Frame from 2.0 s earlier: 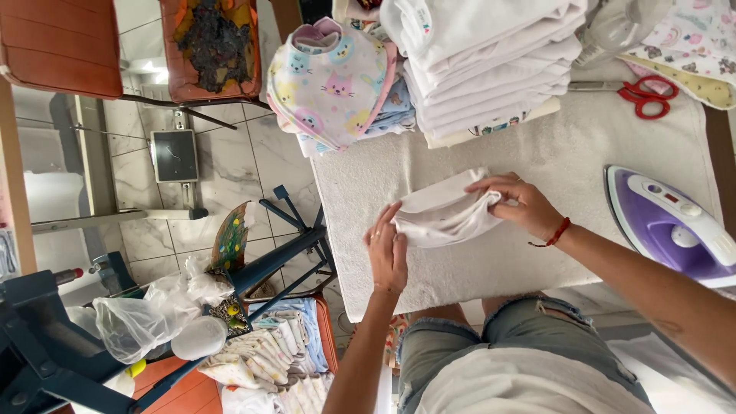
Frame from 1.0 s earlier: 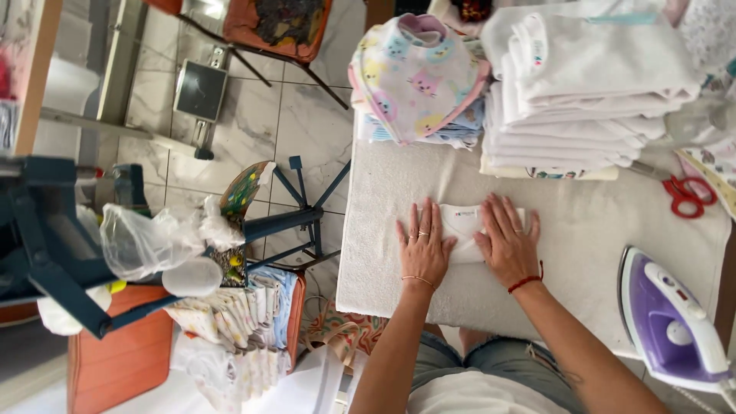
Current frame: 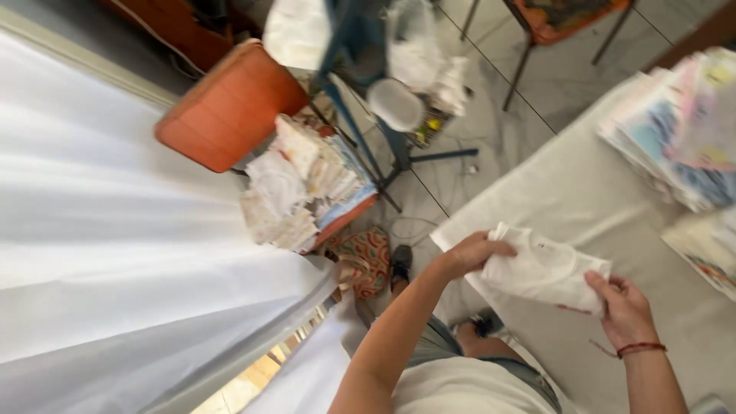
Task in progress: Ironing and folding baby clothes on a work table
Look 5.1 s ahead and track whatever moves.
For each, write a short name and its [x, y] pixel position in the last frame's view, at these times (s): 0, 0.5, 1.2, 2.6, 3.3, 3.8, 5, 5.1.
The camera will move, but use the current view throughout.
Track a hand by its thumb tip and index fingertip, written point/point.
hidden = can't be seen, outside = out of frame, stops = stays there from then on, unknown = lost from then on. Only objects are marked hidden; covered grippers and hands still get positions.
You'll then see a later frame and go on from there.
white folded baby shirt: [545, 270] [262, 159] [275, 174] stops
crumpled white baby garment: hidden hidden hidden outside outside [451, 15] outside outside
left hand: [516, 253]/[517, 247] [250, 177]/[245, 176] [339, 225]/[344, 228] outside outside outside outside outside
right hand: [591, 275]/[600, 277] [375, 197]/[386, 187] [458, 242]/[460, 237] outside [682, 324]/[732, 318] [702, 314]/outside [688, 316]/[733, 308] [700, 316]/outside

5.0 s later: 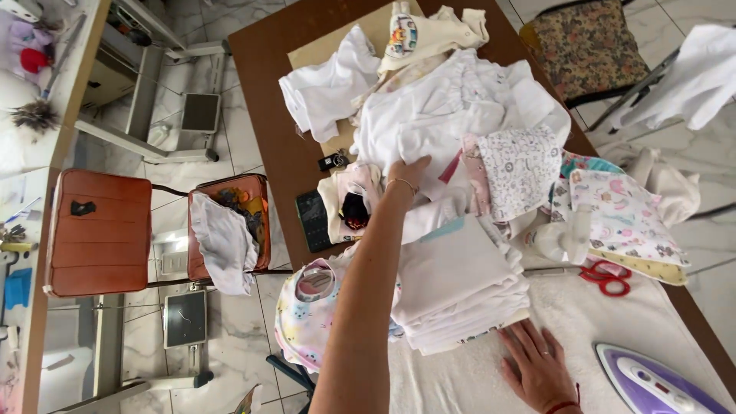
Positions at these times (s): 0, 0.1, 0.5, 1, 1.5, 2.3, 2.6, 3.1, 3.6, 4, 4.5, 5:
stack of white baby hats: [431, 140] [430, 135] [402, 104] outside outside outside stops
white baby hat: hidden hidden hidden hidden hidden [415, 390] outside outside outside outside outside outside
purple and white iron: [655, 385] [655, 385] [655, 385] [655, 385] [655, 385] [655, 385] [655, 385] [655, 385] [680, 410] outside outside outside
left hand: [430, 158]/[420, 164] [430, 150]/[420, 155] [402, 88]/[393, 90] outside outside outside outside outside outside outside outside outside
right hand: [504, 361]/[500, 330] [504, 357]/[502, 329] [505, 353]/[503, 326] [509, 365]/[506, 334] [481, 412]/[477, 394] [432, 399]/[443, 388] outside outside outside outside outside outside

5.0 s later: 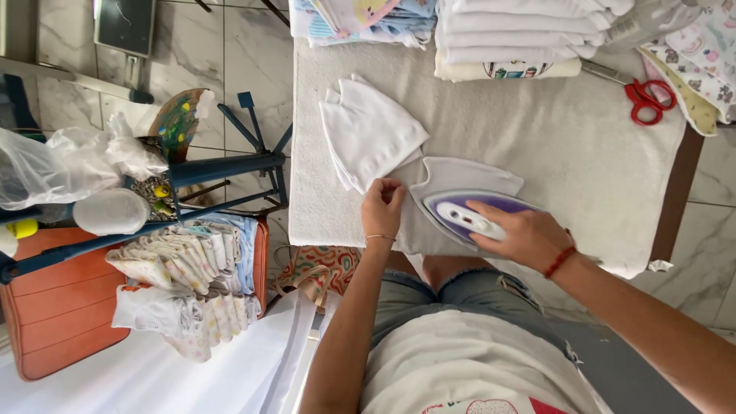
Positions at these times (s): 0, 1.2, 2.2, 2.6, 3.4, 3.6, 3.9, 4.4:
white baby hat: [460, 184] [466, 197] [466, 205] [468, 197] outside outside stops
purple and white iron: [483, 221] [629, 211] stops
left hand: [402, 188]/[398, 186] [465, 239]/[456, 239] [456, 223]/[448, 225] [454, 212]/[433, 213] outside [313, 41]/[305, 54] [373, 187]/[363, 170] [407, 148]/[402, 146]
right hand: [477, 238]/[467, 202] [490, 263]/[479, 235] [495, 196]/[505, 183] [469, 193]/[483, 183] outside [417, 16]/outside [560, 180]/[561, 169] [530, 211]/[552, 170]

